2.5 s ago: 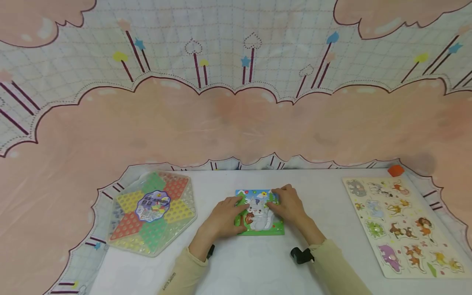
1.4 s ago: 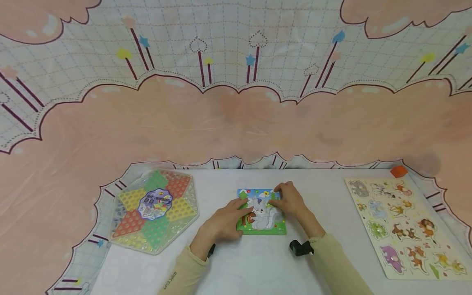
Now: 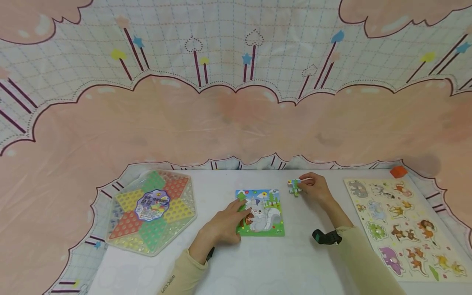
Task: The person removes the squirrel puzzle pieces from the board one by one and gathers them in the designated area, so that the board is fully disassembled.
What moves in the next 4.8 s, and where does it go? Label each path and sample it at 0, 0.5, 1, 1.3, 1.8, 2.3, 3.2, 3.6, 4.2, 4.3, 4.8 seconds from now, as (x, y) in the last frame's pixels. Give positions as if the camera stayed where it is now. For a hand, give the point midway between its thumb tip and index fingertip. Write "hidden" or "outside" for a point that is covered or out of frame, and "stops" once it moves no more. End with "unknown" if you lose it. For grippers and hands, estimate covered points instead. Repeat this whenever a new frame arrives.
puzzle piece with sky and small trees: (294, 187) (313, 182) (322, 180) stops
right hand: (294, 182) (313, 177) (322, 177) (322, 176) (316, 179) (317, 180) (299, 178) (277, 189) (256, 200) stops

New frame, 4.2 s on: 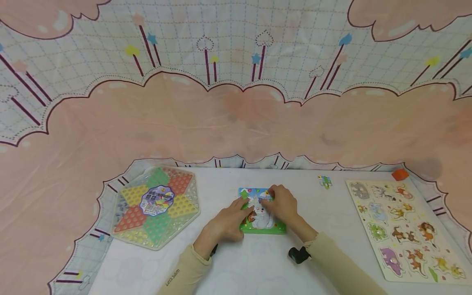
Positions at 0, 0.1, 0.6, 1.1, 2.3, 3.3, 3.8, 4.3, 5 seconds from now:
puzzle piece with squirrel ears and sky: (262, 197) (262, 197) (262, 196) (261, 196) (293, 181) (310, 179) stops
right hand: (259, 198) (258, 198) (258, 196) (257, 194) (292, 178) (312, 177) (309, 181) stops

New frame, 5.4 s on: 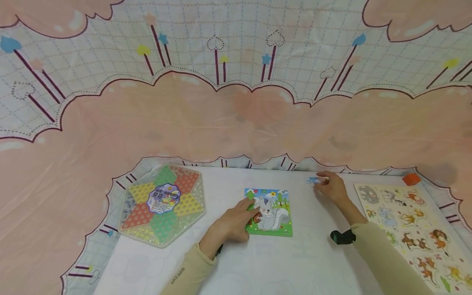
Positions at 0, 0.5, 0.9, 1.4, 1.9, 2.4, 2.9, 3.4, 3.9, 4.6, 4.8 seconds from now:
puzzle piece with large green tree: (254, 197) (254, 197) (254, 197) (252, 197) (252, 196) (252, 196) (252, 196) (255, 196) (286, 184) (301, 181) (300, 181)
right hand: (311, 179) (274, 186) (254, 195) (249, 195) (248, 194) (248, 194) (249, 194) (256, 187) (283, 178) (298, 176) (297, 176)

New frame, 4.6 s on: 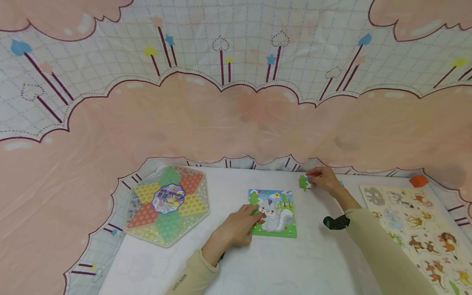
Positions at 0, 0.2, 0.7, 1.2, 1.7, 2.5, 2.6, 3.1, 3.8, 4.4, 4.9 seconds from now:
right hand: (302, 177) (301, 177) (301, 179) (299, 183) (300, 183) (302, 181) (301, 181) (285, 205) (282, 212) stops

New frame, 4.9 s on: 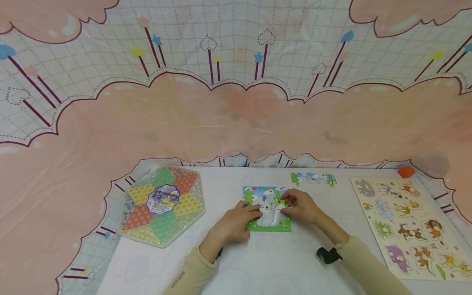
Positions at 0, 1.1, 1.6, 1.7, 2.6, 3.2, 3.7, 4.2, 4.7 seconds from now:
puzzle piece with squirrel tail top: (279, 206) (277, 205) (275, 204) (277, 201) (309, 192) (323, 191) (333, 190) stops
right hand: (275, 206) (275, 203) (276, 202) (277, 201) (310, 192) (325, 190) (333, 187) stops

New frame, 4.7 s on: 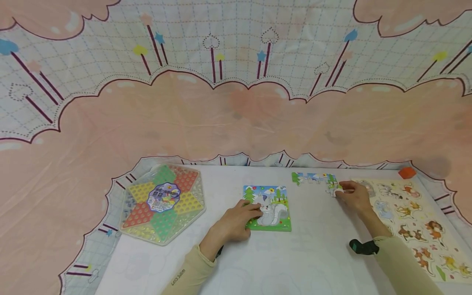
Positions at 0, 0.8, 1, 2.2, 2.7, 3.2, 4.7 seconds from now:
right hand: (333, 188) (332, 190) (332, 190) (314, 190) (289, 202) (272, 214) (280, 208)

